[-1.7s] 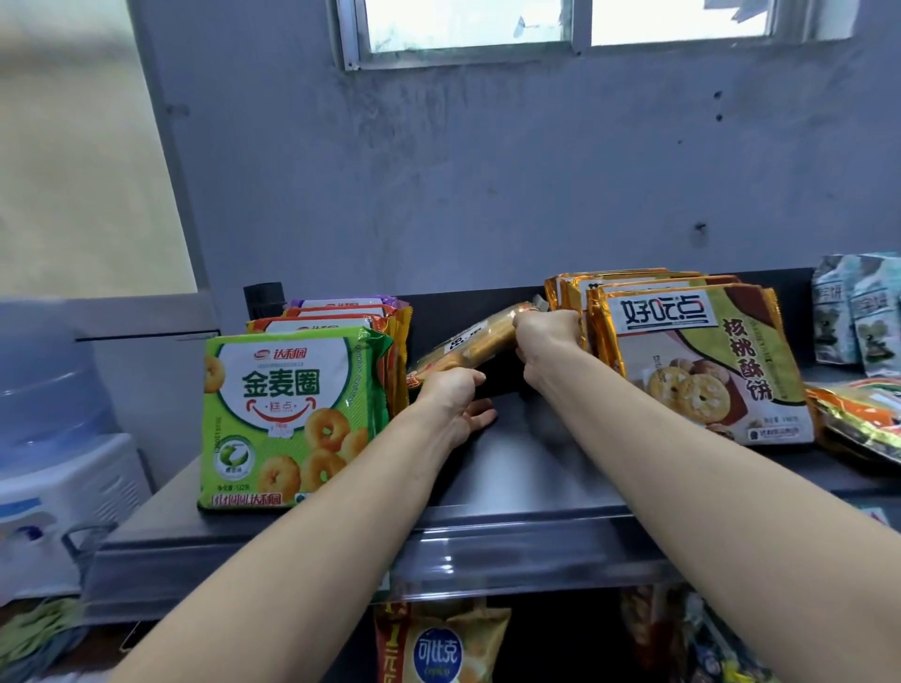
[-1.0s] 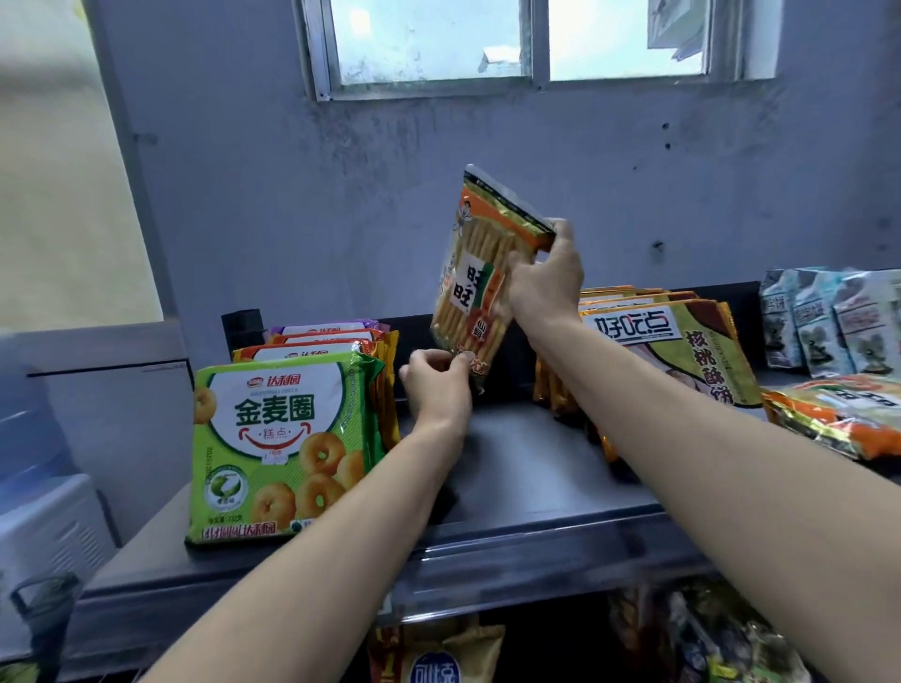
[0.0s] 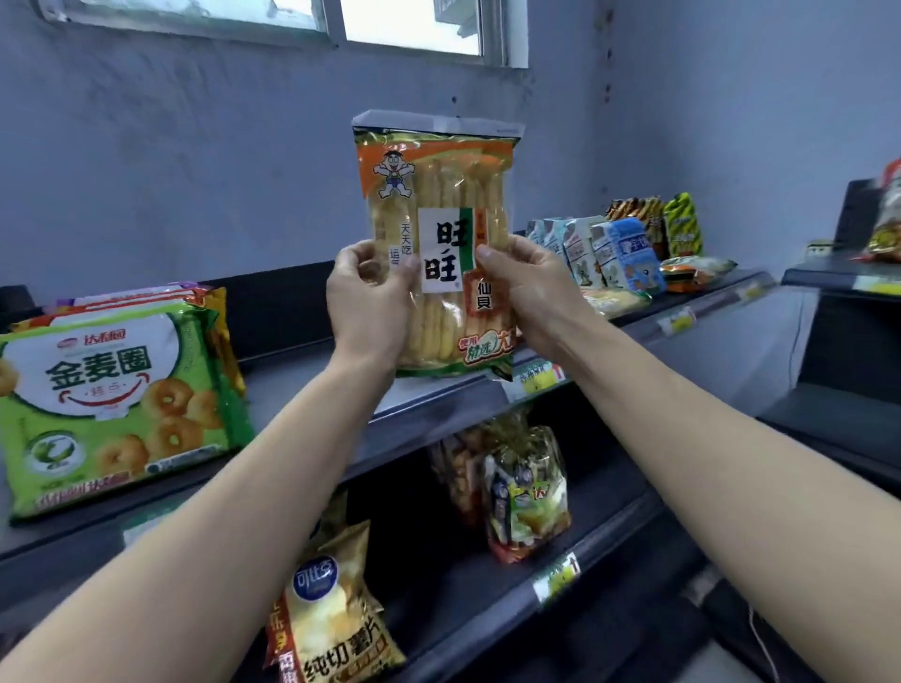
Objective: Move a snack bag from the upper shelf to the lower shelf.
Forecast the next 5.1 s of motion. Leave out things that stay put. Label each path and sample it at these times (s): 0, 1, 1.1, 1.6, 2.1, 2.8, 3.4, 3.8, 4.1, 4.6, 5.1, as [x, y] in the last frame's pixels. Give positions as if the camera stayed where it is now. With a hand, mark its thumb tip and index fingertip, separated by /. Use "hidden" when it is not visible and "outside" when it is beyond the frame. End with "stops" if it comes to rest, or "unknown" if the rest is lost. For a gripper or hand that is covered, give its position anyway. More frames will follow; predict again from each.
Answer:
orange Want Want rice cracker bag: [441, 246] [792, 386] [789, 407] [746, 433] [691, 405] [629, 392] [588, 394] [582, 390] [574, 391] [569, 390] [582, 385]
left hand: [414, 248]/[389, 239] [780, 406]/[760, 387] [770, 422]/[760, 404] [721, 445]/[711, 443] [670, 413]/[670, 409] [632, 413]/[604, 406] [591, 410]/[569, 407] [580, 407]/[554, 398] [581, 414]/[548, 399] [575, 410]/[540, 403] [586, 414]/[565, 409]
right hand: [474, 253]/[475, 249] [806, 386]/[799, 373] [798, 407]/[789, 395] [756, 432]/[753, 424] [709, 426]/[691, 415] [650, 414]/[641, 408] [610, 405]/[603, 408] [597, 399]/[597, 398] [593, 404]/[584, 400] [592, 404]/[586, 402] [613, 402]/[603, 400]

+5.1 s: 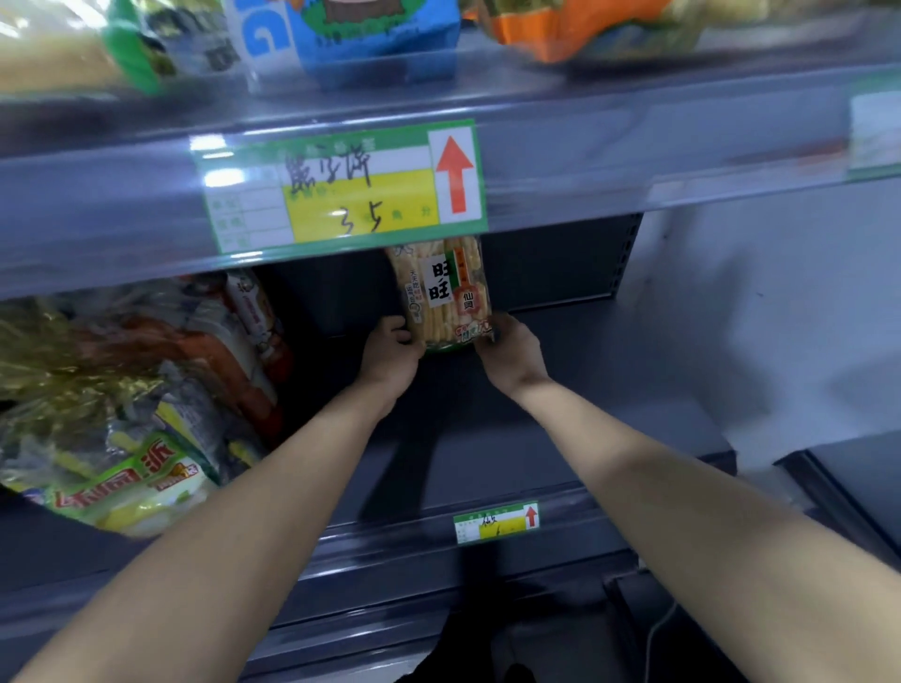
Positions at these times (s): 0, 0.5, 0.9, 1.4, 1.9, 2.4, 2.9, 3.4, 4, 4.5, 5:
orange Want Want rice cracker bag: [442, 286] [415, 317] stops
orange Want Want rice cracker bag: [85, 42] [85, 42] [85, 42] [27, 85] [29, 18] outside hidden hidden outside [504, 482] [455, 323]
left hand: [422, 341]/[404, 320] [460, 388]/[461, 361] [220, 281]/[342, 198] outside outside unknown
right hand: [485, 335]/[480, 323] [501, 367]/[486, 354] [383, 151]/[298, 110] unknown

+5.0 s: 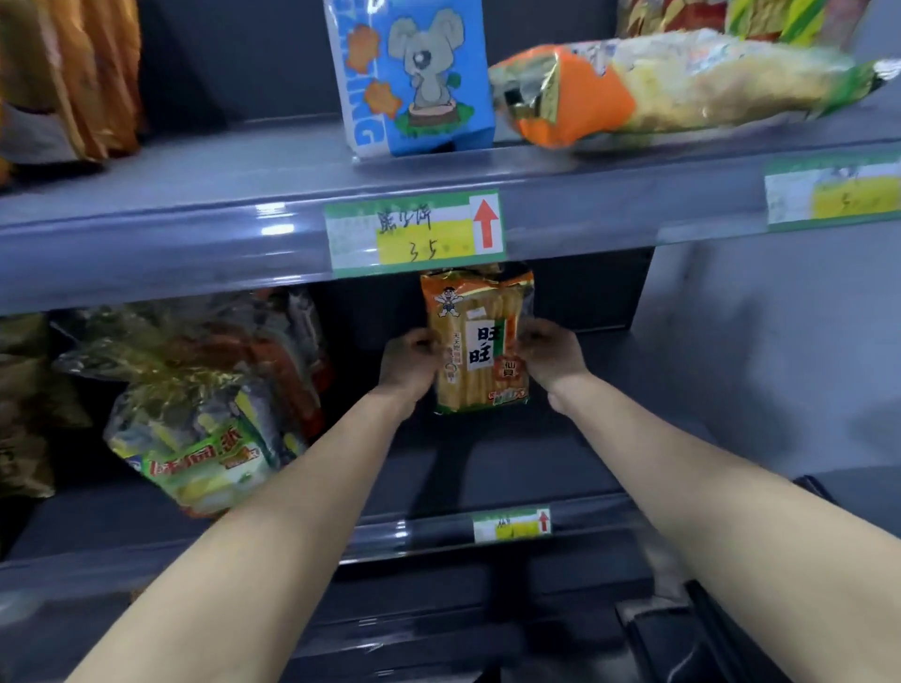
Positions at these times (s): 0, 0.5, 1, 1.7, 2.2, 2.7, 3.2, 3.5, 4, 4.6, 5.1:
orange Want Want rice cracker bag: [480, 341] [470, 325] [471, 325] [546, 381] stops
orange Want Want rice cracker bag: [683, 87] [683, 87] [683, 87] [683, 87] [683, 87] [669, 87] [674, 86] [729, 44] outside [657, 289] [558, 508]
left hand: [447, 355]/[447, 341] [448, 342]/[438, 324] [452, 350]/[425, 329] [536, 403]/[531, 377] [710, 278]/[721, 240] [615, 112]/[557, 9] [597, 49]/[627, 36] outside outside [747, 120]/outside [536, 520]/[538, 466]
right hand: [516, 338]/[501, 340] [493, 353]/[493, 332] [503, 367]/[502, 350] [561, 401]/[557, 368] [721, 306]/[680, 263] [749, 66]/[729, 30] [717, 75]/[705, 53] [758, 25]/[732, 67] outside [769, 423]/[729, 335] [632, 555]/[598, 471]

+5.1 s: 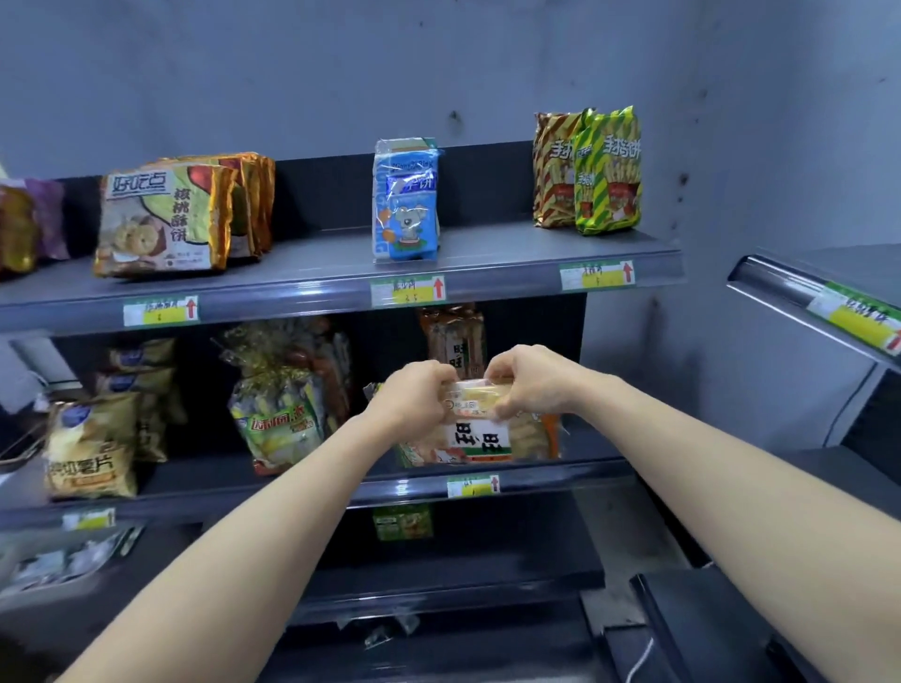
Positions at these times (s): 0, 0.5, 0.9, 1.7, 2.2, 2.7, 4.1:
orange Want Want rice cracker bag: [472, 421] [452, 389] [466, 385] [458, 379] stops
left hand: [452, 410]/[456, 390] [426, 400]/[418, 400] [442, 395]/[440, 389] [436, 392]/[430, 382] [439, 398]/[429, 386] [430, 400]/[418, 392] [514, 201]/[515, 181]
right hand: [487, 418]/[481, 391] [476, 406]/[489, 393] [479, 397]/[477, 386] [473, 399]/[472, 385] [475, 413]/[477, 402] [481, 411]/[499, 394] [544, 195]/[557, 175]

